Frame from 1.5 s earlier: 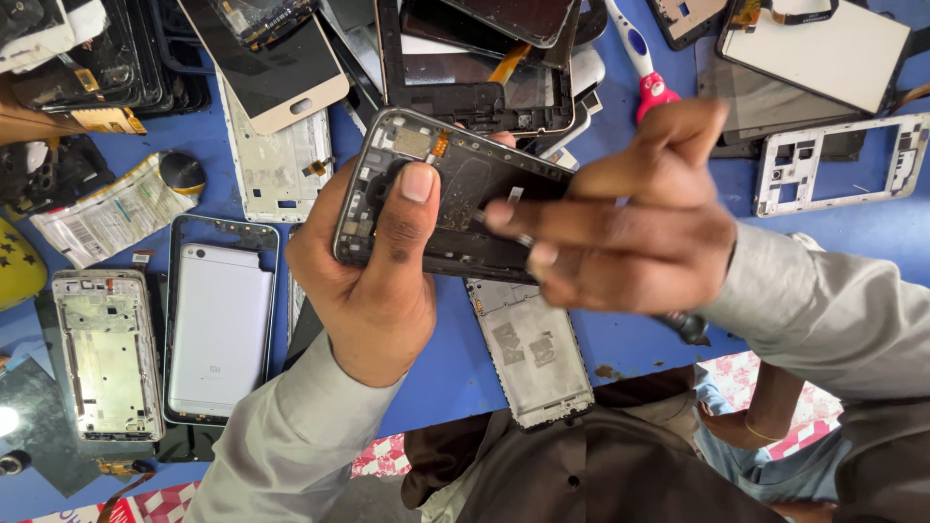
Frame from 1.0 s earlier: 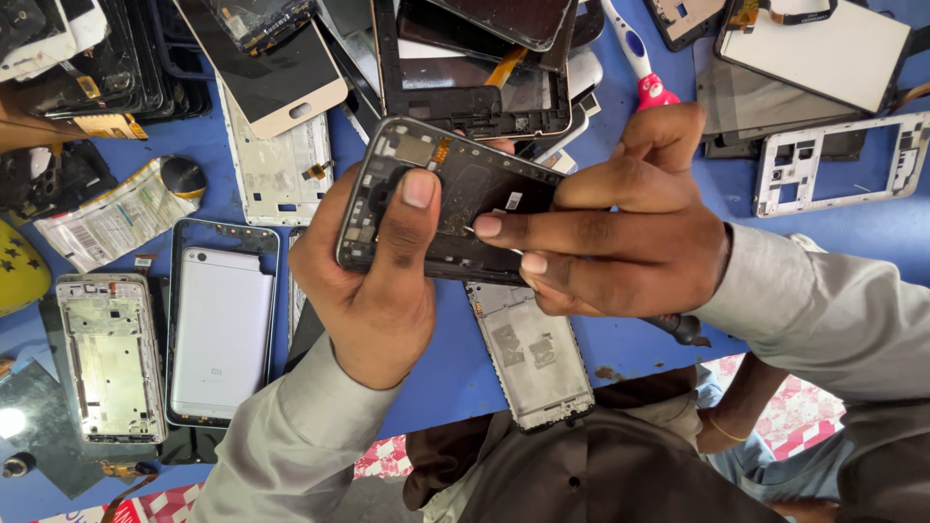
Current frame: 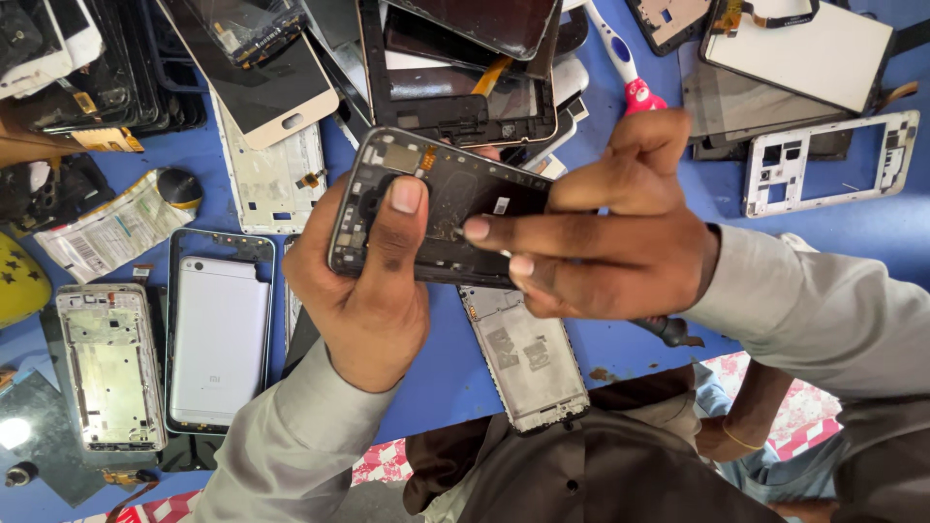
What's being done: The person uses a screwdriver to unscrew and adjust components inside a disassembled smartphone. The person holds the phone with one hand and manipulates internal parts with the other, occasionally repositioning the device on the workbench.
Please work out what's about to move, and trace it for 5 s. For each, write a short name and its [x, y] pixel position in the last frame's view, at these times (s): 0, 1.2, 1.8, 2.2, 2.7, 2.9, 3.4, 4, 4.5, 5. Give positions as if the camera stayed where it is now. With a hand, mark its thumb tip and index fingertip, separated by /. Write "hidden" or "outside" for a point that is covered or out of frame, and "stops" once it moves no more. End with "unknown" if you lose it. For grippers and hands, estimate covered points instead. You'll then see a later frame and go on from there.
right hand: [514, 260]/[545, 264] [522, 245]/[552, 264] [522, 242]/[550, 264] [526, 244]/[554, 268] [528, 237]/[550, 265] [519, 252]/[544, 268] [523, 241]/[565, 271] [520, 245]/[562, 272] [519, 242]/[555, 272] [525, 256]/[559, 273]

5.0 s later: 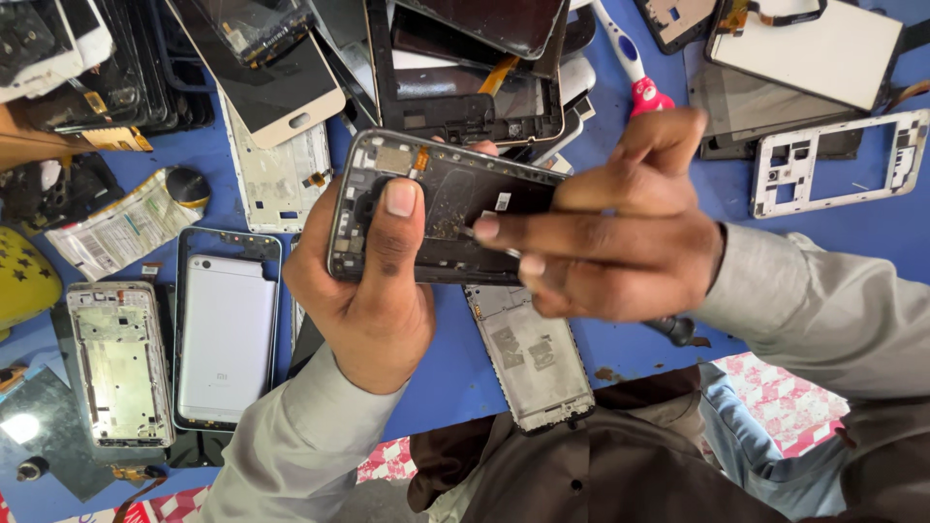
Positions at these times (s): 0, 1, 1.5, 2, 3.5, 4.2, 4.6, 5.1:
right hand: [529, 255]/[563, 271] [522, 239]/[559, 272] [535, 231]/[574, 272] [521, 234]/[548, 267] [530, 244]/[563, 280] [518, 245]/[532, 264] [534, 247]/[555, 271] [504, 247]/[522, 267]

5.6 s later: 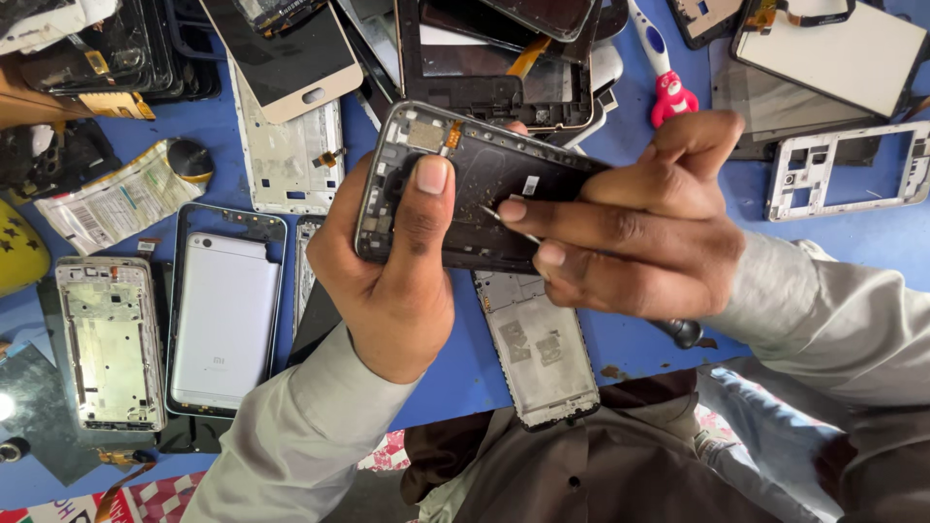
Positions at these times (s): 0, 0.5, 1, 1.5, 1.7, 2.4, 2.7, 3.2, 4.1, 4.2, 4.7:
red and black screwdriver: [591, 275] [592, 281] [588, 288] [595, 280] [599, 280] [588, 293] [606, 268] [606, 266] [601, 269] [600, 274] [594, 284]
right hand: [544, 231]/[576, 258] [545, 241]/[566, 260] [549, 238]/[580, 265] [545, 230]/[576, 260] [540, 236]/[574, 257] [549, 250]/[587, 271] [545, 241]/[572, 255] [556, 232]/[582, 259] [550, 225]/[575, 254] [553, 230]/[582, 260] [547, 235]/[580, 261]

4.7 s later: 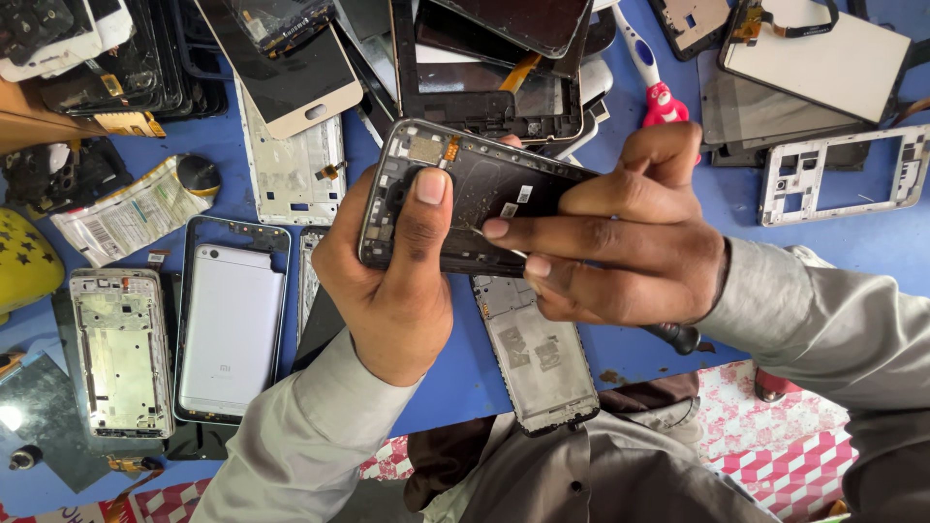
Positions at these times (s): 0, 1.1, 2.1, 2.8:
dark disassembled phone chassis: [480, 202] [480, 203] [482, 211] [474, 230]
red and black screwdriver: [583, 286] [586, 288] [581, 292] [649, 292]
right hand: [538, 240]/[569, 264] [541, 238]/[568, 268] [534, 242]/[568, 275] [594, 365]/[569, 260]

